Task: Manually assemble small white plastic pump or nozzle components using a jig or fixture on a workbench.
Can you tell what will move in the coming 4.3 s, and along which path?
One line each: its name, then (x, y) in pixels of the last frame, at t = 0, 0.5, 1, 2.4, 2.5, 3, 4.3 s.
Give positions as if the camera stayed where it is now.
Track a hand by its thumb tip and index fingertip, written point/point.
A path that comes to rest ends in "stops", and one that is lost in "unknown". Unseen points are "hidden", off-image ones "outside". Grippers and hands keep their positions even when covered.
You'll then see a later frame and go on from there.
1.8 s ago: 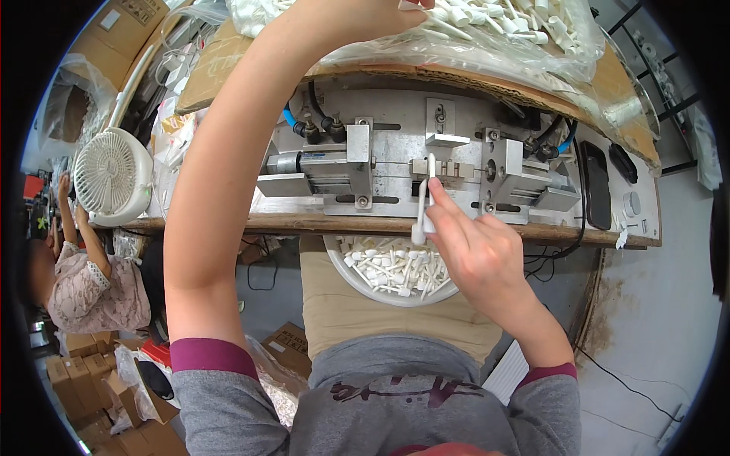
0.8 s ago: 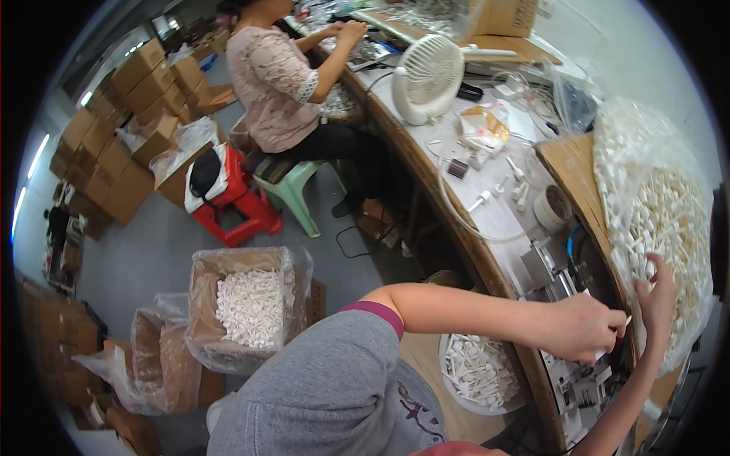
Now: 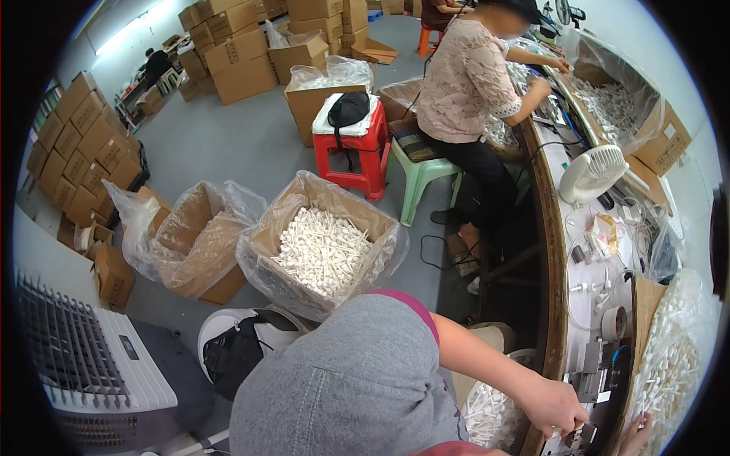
white plastic cap with stem: (584, 422) (580, 413) (587, 406) (593, 401) (593, 399) (595, 402) (595, 393)
left hand: (542, 439)/(554, 436) (548, 430)/(560, 426) (549, 433)/(562, 425) (557, 426)/(568, 417) (558, 426)/(570, 417) (563, 431)/(574, 421) (565, 411)/(578, 402)
right hand: (640, 416)/(644, 416) (649, 423)/(647, 429) (653, 428)/(651, 434) (641, 414)/(645, 413) (641, 412)/(645, 411) (642, 410)/(645, 410) (441, 429)/(454, 422)

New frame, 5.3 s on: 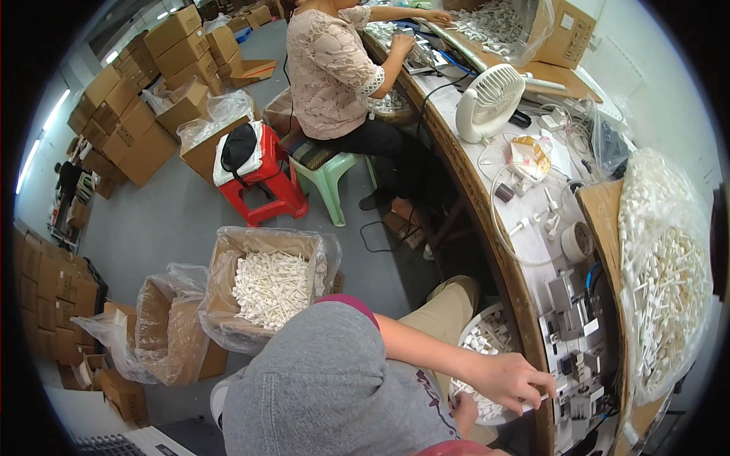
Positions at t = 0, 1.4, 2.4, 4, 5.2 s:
white plastic cap with stem: (541, 399) (536, 371) (577, 359) hidden hidden
white plastic cap with stem: hidden hidden hidden (607, 362) (572, 368)
white plastic cap with stem: hidden hidden hidden (647, 363) (608, 387)
left hand: (515, 414)/(531, 405) (507, 387)/(526, 383) (549, 374)/(562, 370) (577, 384)/(586, 374) (568, 378)/(579, 368)
right hand: (447, 402)/(457, 398) outside outside (645, 369)/(652, 362) (593, 397)/(608, 391)

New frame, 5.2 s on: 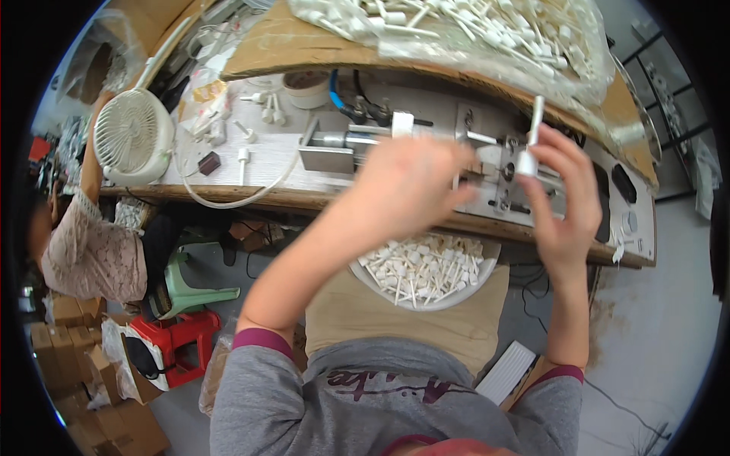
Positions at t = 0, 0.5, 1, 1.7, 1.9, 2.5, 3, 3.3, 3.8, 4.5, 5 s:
white plastic cap with stem: (532, 141) (453, 173) hidden hidden hidden hidden hidden hidden hidden hidden hidden
white plastic cap with stem: hidden hidden (477, 141) (457, 162) (455, 187) hidden hidden hidden hidden hidden hidden
white plastic cap with stem: hidden hidden hidden (536, 140) (491, 183) (454, 158) hidden hidden hidden hidden hidden
white plastic cap with stem: hidden hidden hidden hidden hidden (441, 52) (457, 163) (458, 160) hidden hidden hidden
white plastic cap with stem: hidden hidden hidden hidden hidden hidden (518, 43) (541, 67) (461, 167) (457, 193) hidden
white plastic cap with stem: hidden hidden hidden hidden hidden hidden hidden hidden hidden (442, 65) (455, 178)
left hand: (467, 193)/(467, 167) (501, 55)/(485, 32) (466, 189)/(481, 160) (456, 207)/(457, 180) (467, 56)/(459, 35) (459, 61)/(457, 40) (443, 211)/(451, 192) (451, 212)/(457, 191) (375, 23)/(375, 12) (445, 83)/(447, 72) (447, 223)/(455, 196)
right hand: (528, 173)/(536, 147) (456, 207)/(459, 193) (553, 92)/(549, 76) (521, 169)/(535, 145) (478, 216)/(495, 193) (451, 203)/(455, 195) (508, 47)/(508, 36) (526, 86)/(530, 66) (460, 219)/(464, 209) outside (477, 33)/(485, 12)

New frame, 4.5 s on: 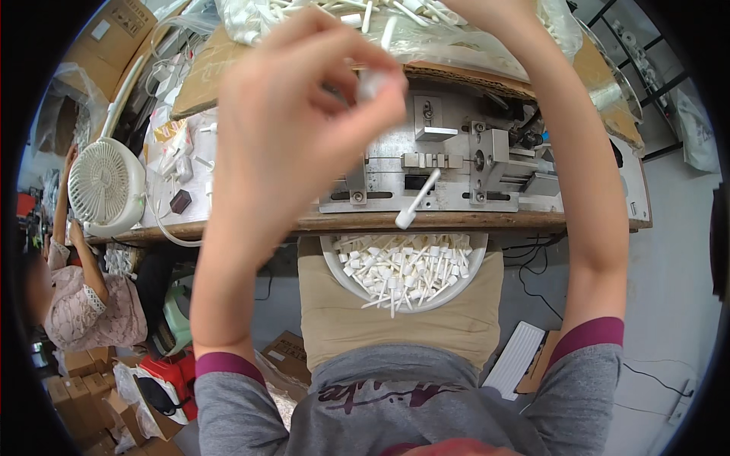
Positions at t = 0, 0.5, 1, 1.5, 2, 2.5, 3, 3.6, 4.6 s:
white plastic cap with stem: (378, 64) (420, 180) (424, 156) (427, 177) hidden hidden hidden hidden hidden
white plastic cap with stem: hidden hidden (481, 7) (476, 150) (420, 163) hidden hidden hidden hidden
white plastic cap with stem: hidden hidden hidden hidden hidden (427, 161) (422, 153) (422, 216) hidden
white plastic cap with stem: hidden hidden hidden hidden hidden hidden hidden (442, 64) (424, 157)
white plastic cap with stem: hidden hidden hidden hidden hidden hidden (459, 10) (469, 106) (529, 181)
white plastic cap with stem: hidden hidden hidden hidden hidden hidden hidden (462, 62) (484, 190)
left hand: (385, 84)/(386, 70) (420, 227)/(423, 198) (423, 212)/(428, 190) (445, 52)/(441, 36) (471, 46)/(436, 32) (411, 217)/(421, 191) (419, 212)/(420, 193) (447, 117)/(443, 53) (425, 217)/(435, 185)
right hand: outside (426, 20)/outside (468, 11)/outside (472, 192)/(476, 170) (441, 215)/(437, 204) (503, 23)/(498, 2) (453, 38)/(457, 4) (458, 108)/(453, 72) (535, 172)/(518, 160)

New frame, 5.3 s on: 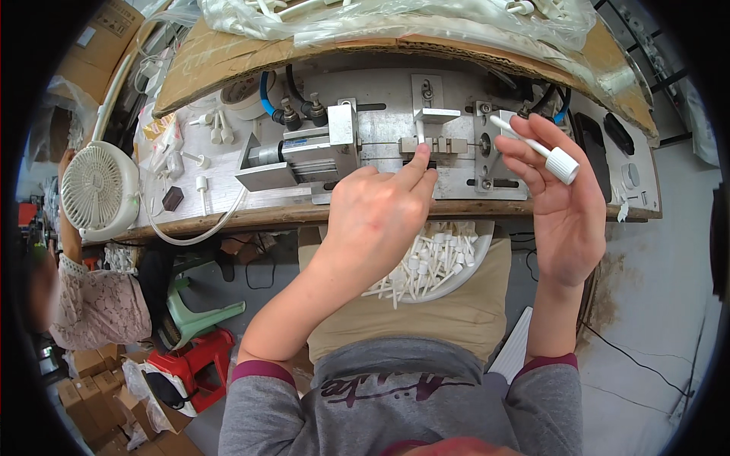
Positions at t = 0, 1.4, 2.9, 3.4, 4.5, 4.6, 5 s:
white plastic cap with stem: hidden (419, 152) (419, 139) (420, 168) hidden hidden hidden
white plastic cap with stem: hidden hidden (527, 155) (441, 184) hidden hidden hidden
white plastic cap with stem: hidden hidden (516, 189) (500, 176) (431, 162) (431, 159) (420, 142)
left hand: (420, 201)/(426, 174) (414, 204)/(417, 179) (420, 201)/(427, 178) (434, 234)/(443, 202) (305, 4)/outside (344, 8)/(309, 4) (383, 7)/outside
right hand: (554, 173)/(533, 122) outside (512, 178)/(507, 136) (475, 195)/(481, 157) (444, 212)/(437, 188) (438, 209)/(432, 189) (437, 205)/(432, 189)

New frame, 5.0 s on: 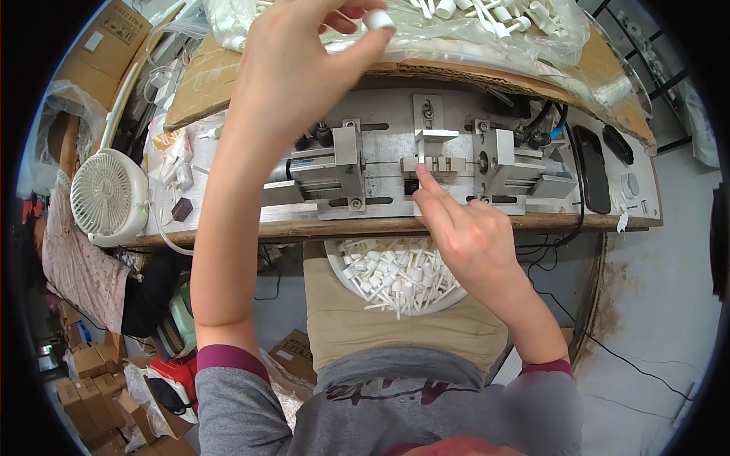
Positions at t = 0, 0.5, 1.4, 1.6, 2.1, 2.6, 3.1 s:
white plastic cap with stem: (421, 162) (413, 182) hidden hidden hidden hidden hidden
white plastic cap with stem: (376, 19) (394, 145) (426, 160) (425, 160) (432, 191) hidden hidden
left hand: (385, 32)/(367, 14) (390, 205)/(401, 166) (422, 220)/(424, 198) (421, 218)/(423, 198) (439, 248)/(438, 225) (423, 267)/(421, 205) (419, 186)/(410, 198)
right hand: (438, 222)/(433, 206) (431, 130)/(439, 112) outside outside outside outside (440, 201)/(425, 187)

